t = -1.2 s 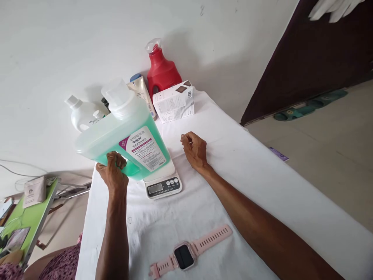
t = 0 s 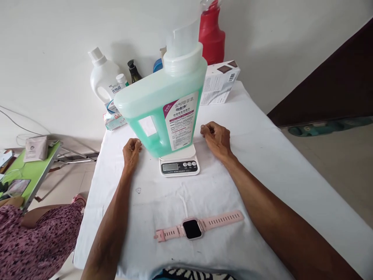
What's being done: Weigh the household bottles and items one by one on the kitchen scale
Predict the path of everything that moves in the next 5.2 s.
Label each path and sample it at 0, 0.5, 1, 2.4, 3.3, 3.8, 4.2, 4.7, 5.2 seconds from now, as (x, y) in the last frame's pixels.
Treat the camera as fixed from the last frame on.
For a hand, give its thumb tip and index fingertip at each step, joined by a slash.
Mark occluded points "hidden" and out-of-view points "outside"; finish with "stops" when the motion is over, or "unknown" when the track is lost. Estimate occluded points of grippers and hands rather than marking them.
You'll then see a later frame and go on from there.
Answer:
large jug of green liquid: (168, 105) (168, 105) (168, 105) (213, 65) (224, 71) stops
small clear bottle with white cap: (122, 82) (122, 82) (122, 82) (122, 82) (122, 82) (122, 82) (141, 86) (191, 80) (180, 119)
left hand: (141, 140)/(140, 145) (141, 142)/(140, 146) (142, 141)/(141, 146) (221, 37)/(190, 75) (198, 58)/(194, 85) (131, 85)/(118, 79) (130, 79)/(123, 79) (162, 73)/(147, 76) (181, 104)/(168, 103)
right hand: (202, 127)/(203, 134) (202, 127)/(203, 134) (202, 127)/(203, 134) (272, 104)/(243, 122) (219, 114)/(210, 113) (214, 116)/(209, 120) (213, 117)/(211, 122) stops

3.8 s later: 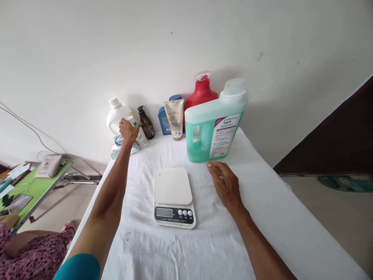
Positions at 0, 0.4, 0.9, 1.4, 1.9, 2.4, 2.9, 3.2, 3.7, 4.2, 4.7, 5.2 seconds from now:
small clear bottle with white cap: (139, 135) (142, 133) (161, 156) (167, 171) (164, 166) (164, 166) (164, 166) (164, 166) (164, 166) (161, 163) (177, 131) (179, 131)
left hand: (139, 124)/(128, 119) (138, 120)/(133, 119) (155, 131)/(146, 130) (170, 156)/(160, 152) (133, 157)/(141, 157) (144, 169)/(145, 172) (146, 172)/(146, 172) (146, 172)/(146, 172) (144, 170)/(146, 166) (170, 172)/(162, 161) (183, 141)/(173, 139) (172, 137)/(165, 129)

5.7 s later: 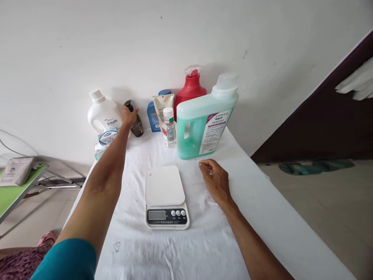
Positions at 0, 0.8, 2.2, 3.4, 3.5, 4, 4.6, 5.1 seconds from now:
dark olive pump bottle: (137, 128) (146, 149) (159, 168) (159, 168) (159, 168) (156, 167) (150, 123) (152, 124)

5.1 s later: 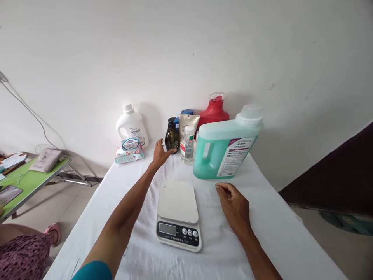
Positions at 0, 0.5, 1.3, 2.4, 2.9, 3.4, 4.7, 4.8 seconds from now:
white and blue soap box: (131, 144) (130, 145) (137, 148) (178, 198) stops
left hand: (174, 149)/(164, 140) (136, 152)/(123, 138) (137, 153)/(131, 145) (140, 179)/(145, 181) (147, 184)/(147, 183) (148, 186)/(147, 183) (174, 206)/(175, 188) (175, 204)/(175, 187)

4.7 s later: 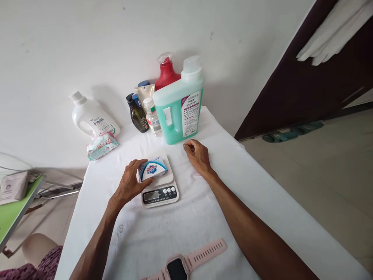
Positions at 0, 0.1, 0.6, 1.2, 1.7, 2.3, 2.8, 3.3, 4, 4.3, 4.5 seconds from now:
white and blue soap box: (153, 169) (152, 169) (144, 138) stops
pink and teal wet wipes pack: (102, 146) (102, 146) (102, 146) (102, 146) (105, 149) (106, 170) (154, 165) (151, 167) stops
left hand: (152, 178)/(149, 163) (152, 176)/(149, 162) (144, 143)/(141, 135) (106, 148)/(89, 138) (105, 158)/(96, 152) (109, 178)/(99, 173) (148, 179)/(141, 165) (115, 158)/(123, 162) (130, 164)/(131, 165) stops

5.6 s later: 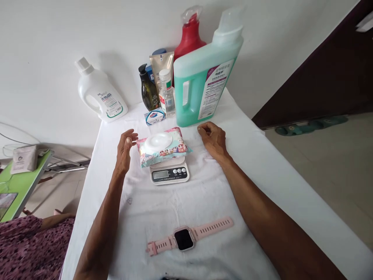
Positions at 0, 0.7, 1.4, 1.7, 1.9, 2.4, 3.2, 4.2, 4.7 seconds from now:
pink and teal wet wipes pack: (163, 147) (164, 144) (218, 122) (216, 125) (209, 126) stops
white detergent jug: (100, 93) (100, 93) (100, 93) (100, 93) (100, 93) (100, 93) hidden (146, 119) (143, 121)
left hand: (129, 137)/(135, 131) (158, 158)/(153, 137) (207, 137)/(202, 118) (206, 140)/(198, 119) (171, 119)/(159, 105) (90, 90)/(85, 97) unknown
right hand: (198, 129)/(197, 130) (208, 152)/(208, 163) (205, 158)/(213, 169) (204, 158)/(212, 170) (202, 159)/(212, 170) (201, 155)/(212, 168) (202, 154)/(216, 165) (203, 153)/(214, 166) (202, 154)/(210, 167)

